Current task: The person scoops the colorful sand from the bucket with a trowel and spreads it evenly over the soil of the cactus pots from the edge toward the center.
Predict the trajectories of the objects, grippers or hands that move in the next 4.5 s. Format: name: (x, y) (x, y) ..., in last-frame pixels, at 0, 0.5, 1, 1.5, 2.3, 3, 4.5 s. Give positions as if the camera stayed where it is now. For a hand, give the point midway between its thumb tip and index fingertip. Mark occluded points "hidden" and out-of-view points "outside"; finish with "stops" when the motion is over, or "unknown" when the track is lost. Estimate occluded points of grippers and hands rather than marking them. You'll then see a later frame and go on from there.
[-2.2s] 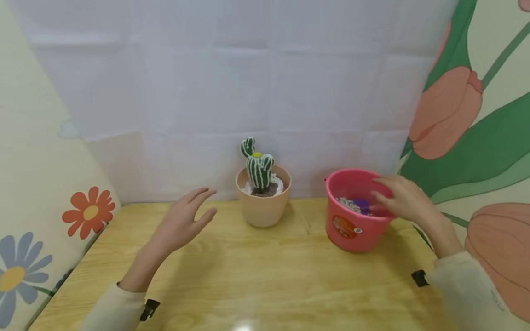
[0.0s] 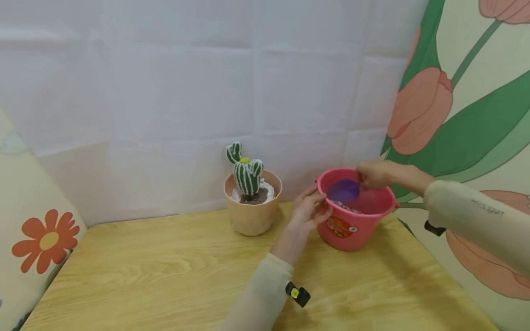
purple trowel with pink handle: (349, 188) (347, 197) (351, 198) (360, 186) (364, 190) (355, 196) (353, 201)
right hand: (342, 188) (338, 196) (341, 193) (350, 181) (353, 182) (346, 193) (348, 203)

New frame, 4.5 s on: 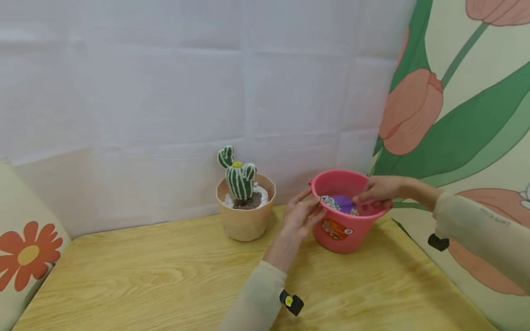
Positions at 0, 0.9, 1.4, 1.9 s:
purple trowel with pink handle: (348, 203) (350, 195) (357, 195) (362, 195)
left hand: (299, 191) (299, 194) (296, 201) (253, 192)
right hand: (343, 205) (345, 202) (353, 204) (356, 206)

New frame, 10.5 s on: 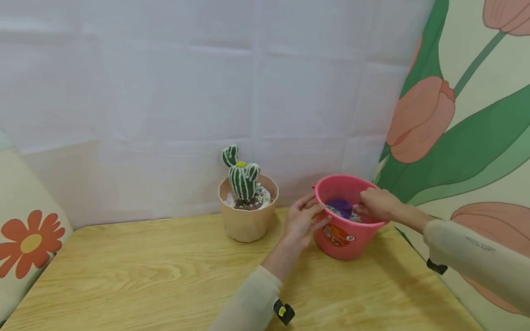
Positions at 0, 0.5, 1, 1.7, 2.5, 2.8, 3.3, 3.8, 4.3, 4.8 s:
purple trowel with pink handle: (344, 208) (346, 210) (355, 213) (358, 208) (358, 202) (360, 201) (353, 200) (332, 198) (306, 196) (291, 195)
left hand: (303, 197) (302, 197) (302, 197) (303, 197) (301, 201) (289, 198) (228, 185) (196, 184) (201, 187) (203, 189)
right hand: (341, 210) (341, 214) (357, 215) (365, 211) (355, 211) (352, 208) (348, 209) (336, 206) (306, 207) (295, 205)

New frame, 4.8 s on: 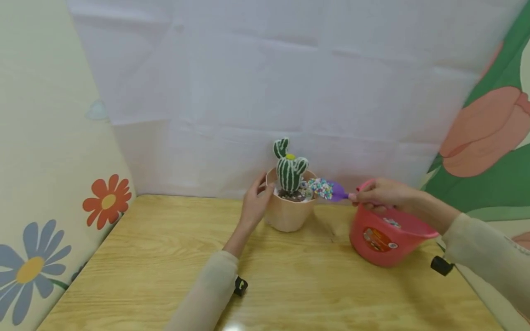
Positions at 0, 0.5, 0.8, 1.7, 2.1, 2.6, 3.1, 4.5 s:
purple trowel with pink handle: (338, 193) (329, 197) (324, 197) (305, 197) (302, 196) (307, 198) (320, 200) (346, 197)
right hand: (341, 203) (325, 201) (319, 199) (302, 200) (297, 198) (306, 199) (317, 200) (346, 204)

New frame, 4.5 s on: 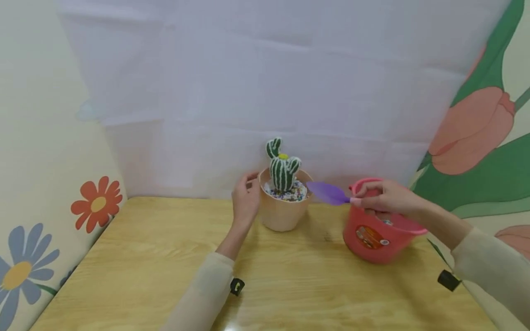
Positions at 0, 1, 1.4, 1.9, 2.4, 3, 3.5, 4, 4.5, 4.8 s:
purple trowel with pink handle: (338, 196) (399, 195) (406, 199) (394, 201) (398, 204) (402, 217) (403, 220) (397, 221) (384, 213) (386, 208)
left hand: (242, 175) (331, 200) (335, 197) (340, 199) stops
right hand: (339, 203) (393, 202) (398, 201) (387, 201) (389, 199) (387, 205) (400, 215) (396, 216) (380, 212) (381, 210)

